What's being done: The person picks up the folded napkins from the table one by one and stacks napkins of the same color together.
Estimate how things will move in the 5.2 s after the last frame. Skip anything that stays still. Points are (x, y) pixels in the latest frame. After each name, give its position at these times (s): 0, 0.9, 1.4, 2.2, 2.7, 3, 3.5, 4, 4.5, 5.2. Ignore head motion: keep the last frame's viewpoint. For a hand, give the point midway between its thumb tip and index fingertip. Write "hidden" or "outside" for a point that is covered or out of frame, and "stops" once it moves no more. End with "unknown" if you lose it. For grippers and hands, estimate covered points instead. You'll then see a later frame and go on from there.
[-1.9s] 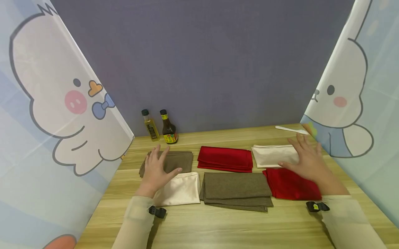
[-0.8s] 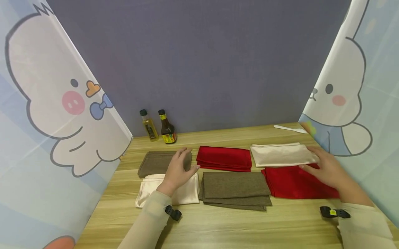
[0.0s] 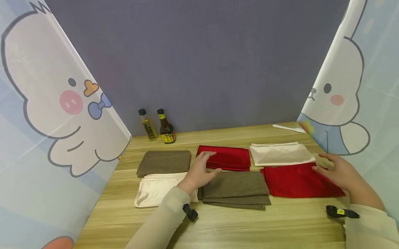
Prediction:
left hand: (219, 163) (248, 170) (256, 170) (265, 175) (267, 176) (268, 175) (268, 173) (272, 175) (272, 175) (276, 175)
right hand: (322, 162) (325, 171) (324, 173) (323, 174) (322, 176) (324, 174) (328, 169) (328, 168) (328, 166) (332, 162)

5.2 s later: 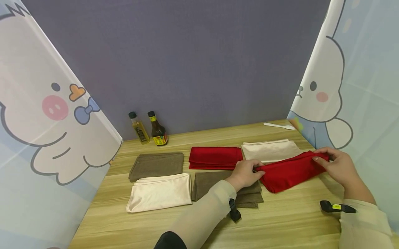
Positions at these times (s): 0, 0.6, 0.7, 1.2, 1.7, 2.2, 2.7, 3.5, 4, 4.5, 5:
folded red satin napkin: (291, 171) (293, 168) (293, 167) (290, 165) (288, 164) (282, 161) (273, 155) (258, 148) (246, 143) (232, 141) (221, 140)
left hand: (268, 173) (269, 168) (269, 167) (267, 166) (265, 164) (257, 160) (247, 153) (233, 145) (219, 140) (203, 138) (191, 134)
right hand: (320, 158) (323, 155) (323, 155) (320, 155) (317, 154) (313, 152) (305, 145) (289, 136) (276, 133) (260, 129) (248, 129)

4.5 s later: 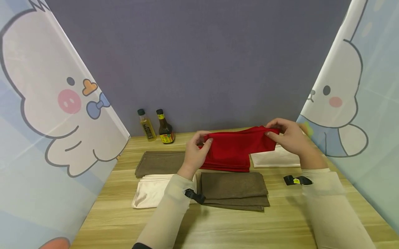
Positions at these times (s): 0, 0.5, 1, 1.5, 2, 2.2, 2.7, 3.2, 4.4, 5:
folded red satin napkin: (240, 142) (229, 141) (226, 141) (223, 144) (223, 148) (222, 149) (222, 153) (223, 155) (224, 157) (225, 159)
left hand: (211, 138) (199, 134) (194, 133) (193, 135) (195, 139) (195, 140) (196, 143) (198, 146) (200, 153) (201, 155)
right hand: (269, 131) (257, 131) (251, 130) (247, 134) (243, 139) (243, 141) (241, 144) (241, 148) (243, 148) (244, 153)

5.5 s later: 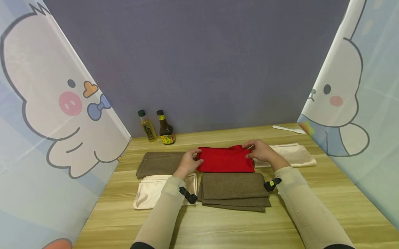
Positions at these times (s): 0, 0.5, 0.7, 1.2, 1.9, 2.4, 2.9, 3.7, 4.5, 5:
left hand: (202, 157) (201, 157) (201, 157) (201, 158) (202, 156) (202, 157) (202, 164) (202, 174) (204, 178) (205, 180)
right hand: (245, 154) (246, 155) (247, 154) (246, 156) (246, 155) (249, 154) (252, 160) (256, 169) (255, 176) (256, 178)

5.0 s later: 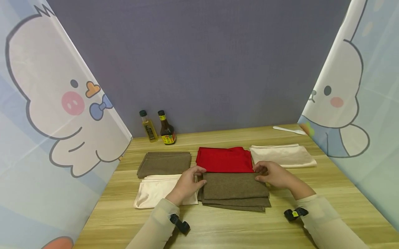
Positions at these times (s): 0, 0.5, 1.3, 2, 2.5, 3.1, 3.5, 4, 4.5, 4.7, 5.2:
folded olive-brown napkin: (234, 191) (235, 191) (236, 194) (237, 195) (237, 195) (237, 194) (236, 191) (235, 186) (235, 183) (235, 182) (234, 178)
left hand: (206, 180) (206, 182) (209, 186) (210, 188) (210, 189) (210, 188) (209, 184) (209, 176) stops
right hand: (256, 178) (258, 180) (257, 185) (258, 188) (259, 188) (259, 186) (259, 184) (257, 179) (255, 173) (255, 171) (255, 168)

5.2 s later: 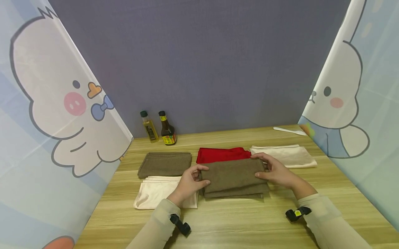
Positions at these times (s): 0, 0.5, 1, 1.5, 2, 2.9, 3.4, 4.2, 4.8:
folded olive-brown napkin: (234, 178) (233, 177) (229, 173) (226, 170) (222, 163) (212, 157) (203, 155) (190, 152) (183, 152)
left hand: (209, 179) (207, 177) (203, 174) (200, 172) (196, 167) (186, 160) (177, 158) (163, 156) (156, 155)
right hand: (255, 169) (255, 169) (252, 167) (251, 165) (245, 156) (234, 151) (225, 150) (212, 149) (204, 149)

